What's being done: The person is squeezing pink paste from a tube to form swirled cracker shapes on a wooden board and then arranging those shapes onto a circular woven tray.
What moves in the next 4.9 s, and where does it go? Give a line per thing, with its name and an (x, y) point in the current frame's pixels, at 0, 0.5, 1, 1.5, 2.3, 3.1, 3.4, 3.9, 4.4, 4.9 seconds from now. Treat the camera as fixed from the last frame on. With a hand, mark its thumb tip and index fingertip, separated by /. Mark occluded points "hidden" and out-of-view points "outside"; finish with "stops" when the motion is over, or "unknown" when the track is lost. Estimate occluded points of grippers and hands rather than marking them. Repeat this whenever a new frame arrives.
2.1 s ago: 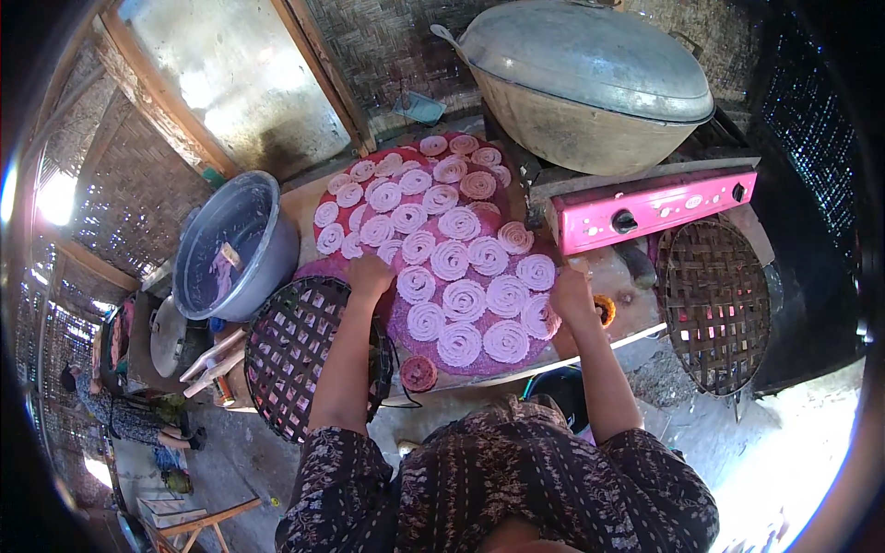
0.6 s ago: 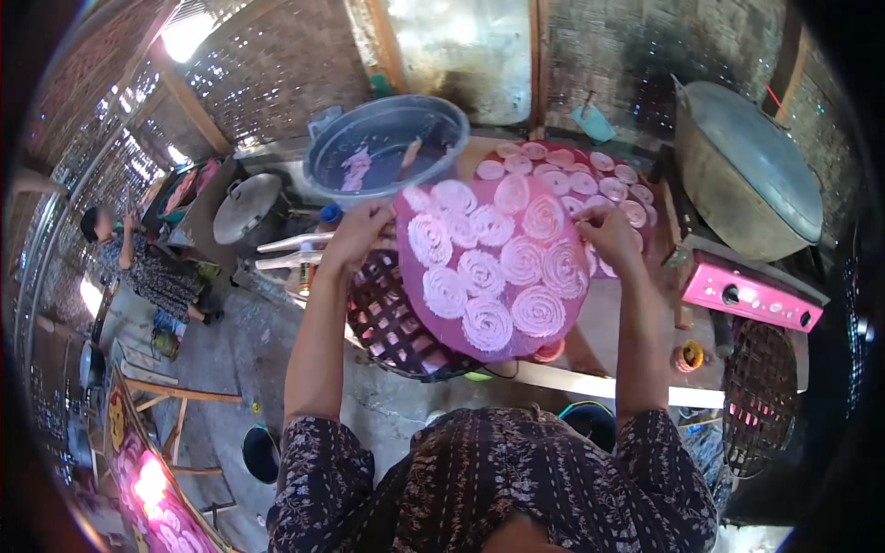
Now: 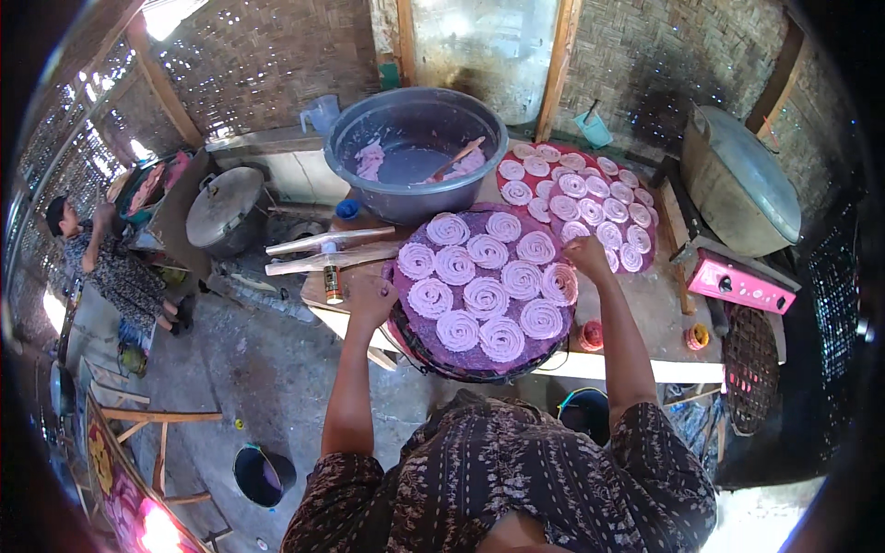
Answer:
reddish-brown small plastic cup: (593, 333) (593, 333) (551, 324) (478, 353) (452, 231) (469, 200) stops
orange small plastic cup: hidden (585, 330) (550, 330) (483, 363) (472, 349) (472, 349) (472, 349) (472, 349) (530, 331) (538, 333)
left hand: (395, 293)/(390, 300) (368, 287)/(360, 280) (341, 309)/(337, 310) (306, 336)/(305, 337) (277, 369)/(279, 372) (296, 338)/(293, 338) (381, 297)/(363, 257) (396, 297)/(386, 255) (371, 288)/(355, 256) (344, 286)/(328, 259)
right hand: (567, 253)/(568, 253) (594, 299)/(594, 291) (564, 321)/(561, 313) (492, 343)/(493, 335) (458, 229)/(461, 227) (606, 263)/(611, 265) (518, 330)/(521, 323) (523, 337)/(527, 331) (547, 334)/(550, 327) (590, 321)/(595, 318)

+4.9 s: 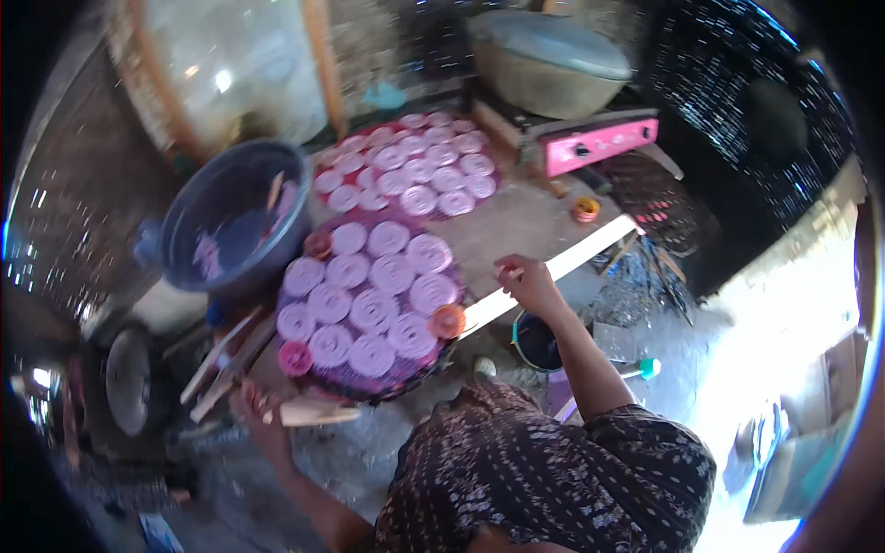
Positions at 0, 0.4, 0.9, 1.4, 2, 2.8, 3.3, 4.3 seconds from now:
round woven bamboo tray: (650, 200) (650, 200) (662, 183) (679, 177) (410, 302) (374, 302) (381, 310) (378, 316)
left hand: (275, 398)/(247, 384) (231, 395)/(212, 389) (268, 322)/(234, 318) (332, 306)/(308, 290) (331, 395)/(324, 384) (298, 379)/(296, 373) (305, 383)/(301, 384) (256, 328)/(244, 327)
right hand: (500, 274)/(503, 267) (666, 237)/(662, 239) (677, 234)/(672, 233) (737, 254)/(728, 243) (526, 252)/(513, 250) (487, 242)/(478, 243) (491, 265)/(484, 265) (509, 203)/(509, 204)

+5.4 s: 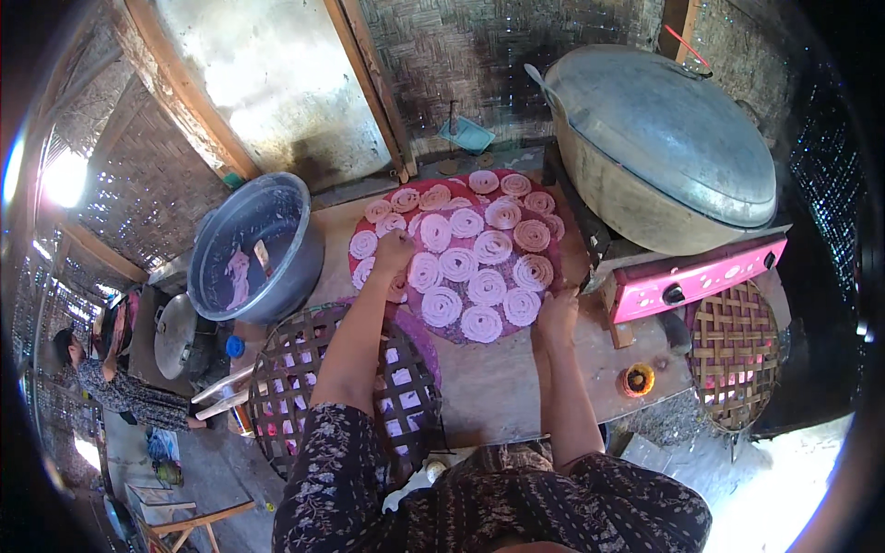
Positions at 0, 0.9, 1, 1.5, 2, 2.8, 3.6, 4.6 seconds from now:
purple mesh mat with pink swirled crackers: (477, 270) (451, 291) (420, 315) (330, 405) (340, 398) (268, 381) (248, 404) (334, 404)
round woven bamboo tray: (348, 394) (348, 394) (348, 394) (348, 394) (361, 393) (294, 377) (273, 399) (351, 406)
yellow small plastic cup: (636, 379) (636, 379) (636, 379) (636, 379) (636, 379) (633, 367) (413, 347) hidden
left hand: (410, 240)/(409, 239) (370, 246)/(372, 251) (325, 279)/(326, 275) (246, 406)/(249, 404) (270, 443)/(276, 437) (219, 462)/(231, 443) (222, 491)/(225, 473) (275, 466)/(283, 456)
right hand: (552, 291)/(571, 284) (532, 247)/(539, 242) (495, 261)/(503, 255) (374, 347)/(385, 342) (594, 356)/(597, 349) (653, 366)/(658, 369) (430, 330)/(436, 326) (436, 359)/(435, 351)

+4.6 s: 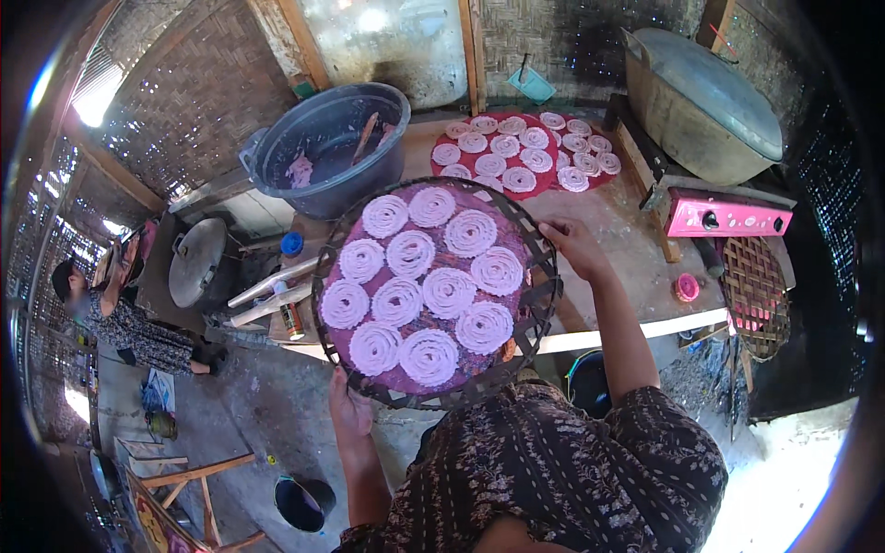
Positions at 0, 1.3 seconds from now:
left hand: (337, 367)/(347, 355) (287, 343)/(292, 339)
right hand: (542, 227)/(534, 226) (608, 258)/(604, 254)

